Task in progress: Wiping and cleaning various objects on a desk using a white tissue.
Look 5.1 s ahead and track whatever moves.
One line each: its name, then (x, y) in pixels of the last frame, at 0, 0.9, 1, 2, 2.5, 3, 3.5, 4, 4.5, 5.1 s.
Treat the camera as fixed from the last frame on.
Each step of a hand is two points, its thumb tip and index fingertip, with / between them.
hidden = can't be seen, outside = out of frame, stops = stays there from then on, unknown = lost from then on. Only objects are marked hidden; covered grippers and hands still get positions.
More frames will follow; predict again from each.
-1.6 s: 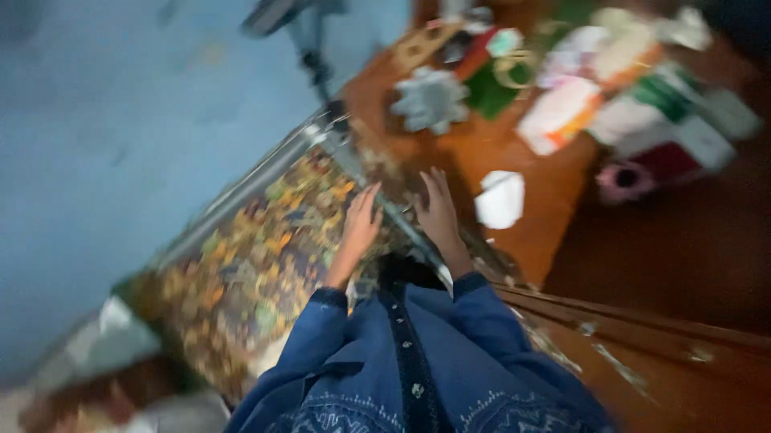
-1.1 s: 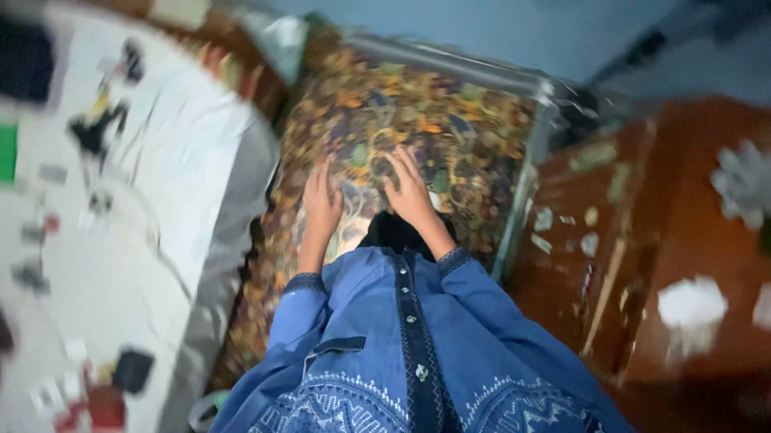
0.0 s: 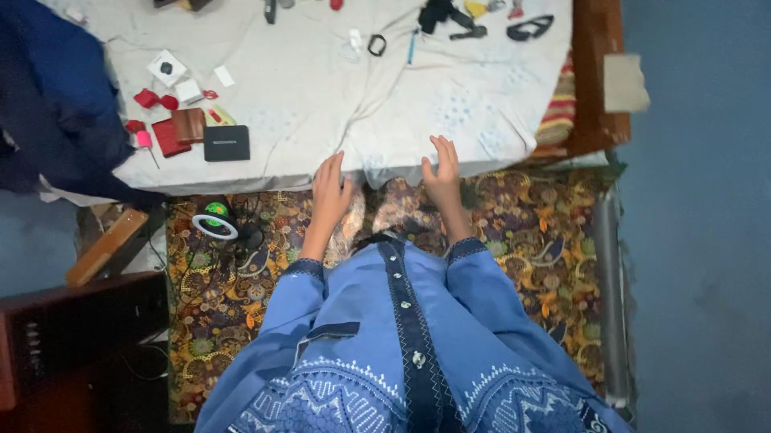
white charger with cable: (355, 42) (355, 42) (355, 42) (356, 81) (355, 89) (517, 58) (678, 395) outside outside outside
black smartwatch: (377, 45) (377, 45) (377, 45) (386, 119) (437, 131) (509, 119) (600, 374) outside outside outside
left hand: (346, 177)/(339, 152) (343, 59)/(342, 48) (347, 63)/(347, 57) (364, 107)/(351, 87) (350, 126)/(352, 122) (495, 86)/(492, 95) (610, 345)/(603, 349) outside outside outside
right hand: (425, 158)/(432, 137) (377, 58)/(378, 48) (373, 64)/(374, 56) (386, 117)/(397, 110) (446, 126)/(445, 123) (520, 121)/(516, 115) (604, 389)/(608, 380) outside outside outside

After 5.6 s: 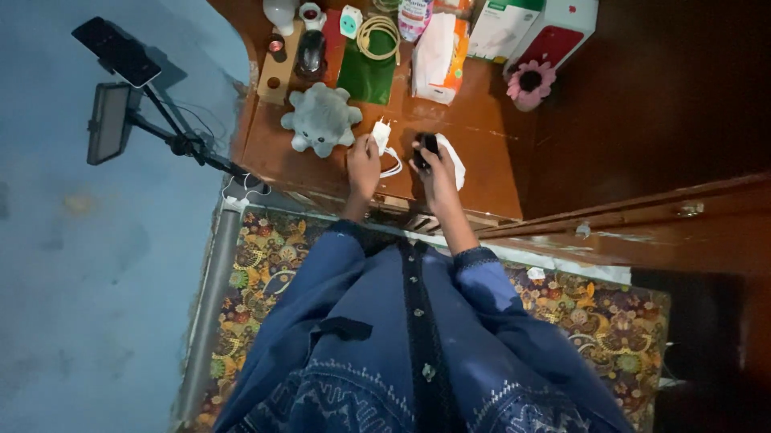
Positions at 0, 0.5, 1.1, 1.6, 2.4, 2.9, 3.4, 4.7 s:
white charger with cable: (381, 138) (343, 103) stops
black smartwatch: (425, 150) (397, 135) (391, 147) (386, 123) (385, 123) (372, 128) (375, 132) (387, 119)
white tissue: (453, 161) (453, 161) (453, 161) (435, 150) (400, 136) (393, 128) (385, 119) (405, 110)
left hand: (373, 140)/(370, 137) (379, 132)/(391, 130) (383, 134)/(399, 134) (385, 121)/(394, 115) (385, 129)/(394, 127) (371, 131)/(377, 125) (357, 130)/(371, 124) (377, 124)/(381, 108)
right hand: (429, 149)/(425, 140) (390, 139)/(395, 137) (399, 144)/(395, 148) (426, 161)/(449, 144) (404, 142)/(401, 121) (380, 158)/(378, 129) (395, 133)/(401, 109) (408, 144)/(387, 115)

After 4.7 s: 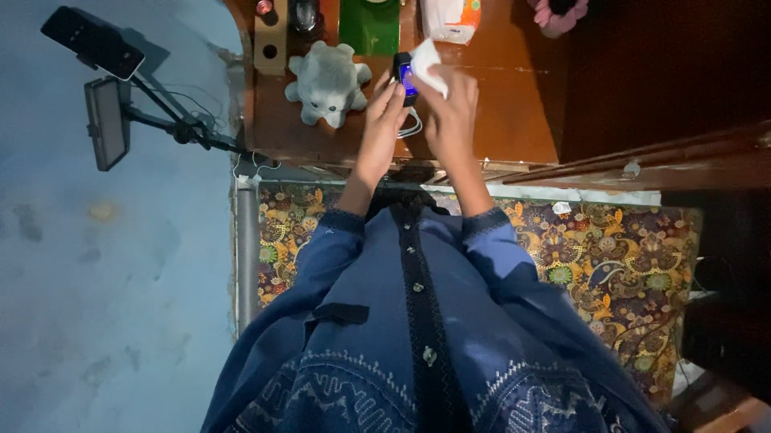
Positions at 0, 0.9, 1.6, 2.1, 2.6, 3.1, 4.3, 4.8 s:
black smartwatch: (406, 79) (394, 86) (371, 97) (391, 84) (435, 89) (436, 100) (404, 85) (403, 74)
white tissue: (428, 66) (409, 72) (387, 117) (413, 113) (468, 84) (490, 98) (456, 72) (453, 75)
left hand: (397, 87)/(397, 66) (381, 94)/(385, 74) (360, 109)/(372, 94) (378, 98)/(393, 81) (413, 91)/(431, 87) (412, 104)/(427, 90) (379, 75)/(400, 74) (381, 66)/(392, 65)
right hand: (436, 106)/(410, 78) (423, 119)/(407, 74) (394, 144)/(367, 106) (417, 121)/(422, 91) (478, 103)/(474, 79) (492, 110)/(490, 88) (469, 82)/(470, 54) (462, 83)/(462, 59)

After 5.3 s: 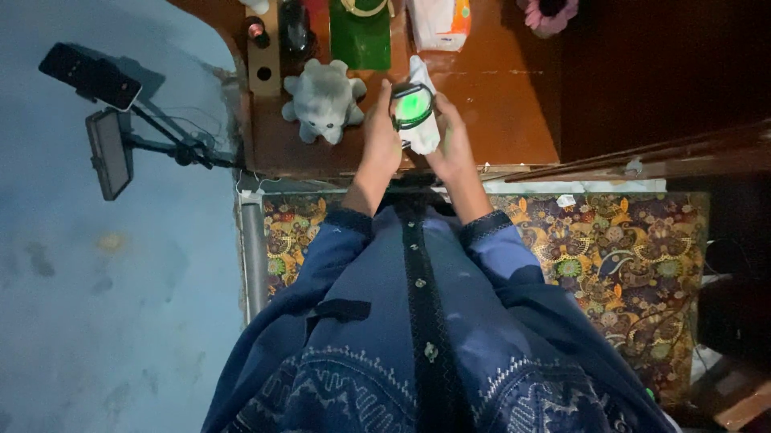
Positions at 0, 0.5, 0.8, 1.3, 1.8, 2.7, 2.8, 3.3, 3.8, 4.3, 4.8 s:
black smartwatch: (411, 106) (435, 94) (420, 84) (433, 90) (459, 92) (457, 84) (452, 79) (425, 57) (413, 60) (440, 60) (482, 45)
white tissue: (422, 118) (452, 104) (435, 117) (446, 120) (476, 118) (474, 104) (468, 98) (440, 77) (427, 62) (474, 45) (518, 16)
left hand: (383, 85)/(409, 85) (412, 92)/(428, 71) (402, 84)/(421, 67) (418, 98)/(432, 82) (452, 113)/(459, 114) (453, 111)/(458, 101) (447, 105)/(452, 95) (423, 84)/(425, 70) (409, 89)/(409, 68) (438, 86)/(439, 83) (477, 74)/(473, 65)
right hand: (439, 96)/(419, 89) (473, 87)/(452, 80) (444, 99)/(435, 92) (457, 101)/(446, 90) (484, 95)/(468, 85) (473, 83)/(463, 80) (468, 79)/(458, 75) (438, 63)/(433, 55) (418, 72)/(418, 59) (474, 55)/(469, 48) (502, 30)/(500, 29)

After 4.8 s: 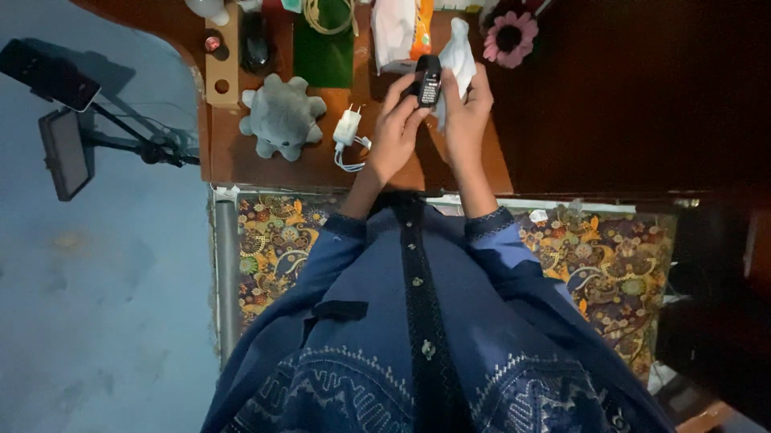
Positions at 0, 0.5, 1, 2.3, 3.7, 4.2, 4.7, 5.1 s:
black smartwatch: (429, 83) (421, 84) (393, 82) (392, 74) (499, 21) outside outside outside
white tissue: (457, 63) (446, 62) (417, 69) (419, 77) (433, 142) (433, 142) (433, 142) (428, 128)
left hand: (425, 109)/(422, 100) (420, 110)/(419, 98) (390, 110)/(392, 96) (389, 101)/(397, 103) (421, 96)/(421, 77) unknown
right hand: (445, 72)/(445, 70) (428, 81)/(440, 63) (395, 94)/(405, 65) (424, 102)/(423, 76) (500, 20)/(497, 11) outside (527, 8)/outside (424, 142)/(430, 108)

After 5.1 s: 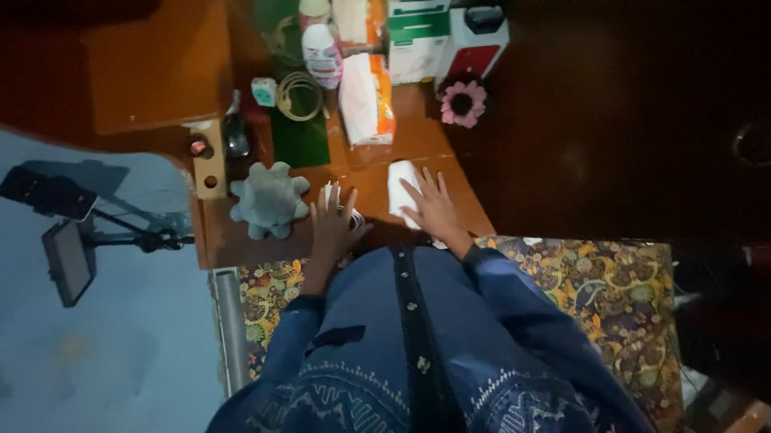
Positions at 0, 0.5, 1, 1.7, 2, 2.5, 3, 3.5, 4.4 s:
white charger with cable: (333, 198) (334, 198) (339, 215) (341, 195) (343, 195) (334, 194) (335, 197) (332, 208) (422, 133)
white tissue: (405, 192) (354, 183) (340, 197) (335, 174) (331, 205) (389, 186) (406, 194) stops
left hand: (368, 222)/(351, 189) (365, 223)/(342, 195) (344, 221)/(323, 201) (333, 212)/(322, 200) (336, 218)/(321, 198) (331, 221)/(313, 197) (335, 218)/(316, 199) (340, 227)/(318, 214) (417, 156)/(409, 136)
right hand: (403, 208)/(403, 178) (370, 197)/(356, 178) (363, 213)/(345, 194) (353, 198)/(334, 181) (359, 220)/(337, 205) (398, 211)/(386, 192) (348, 215)/(346, 195) (352, 219)/(345, 211) (434, 144)/(435, 136)

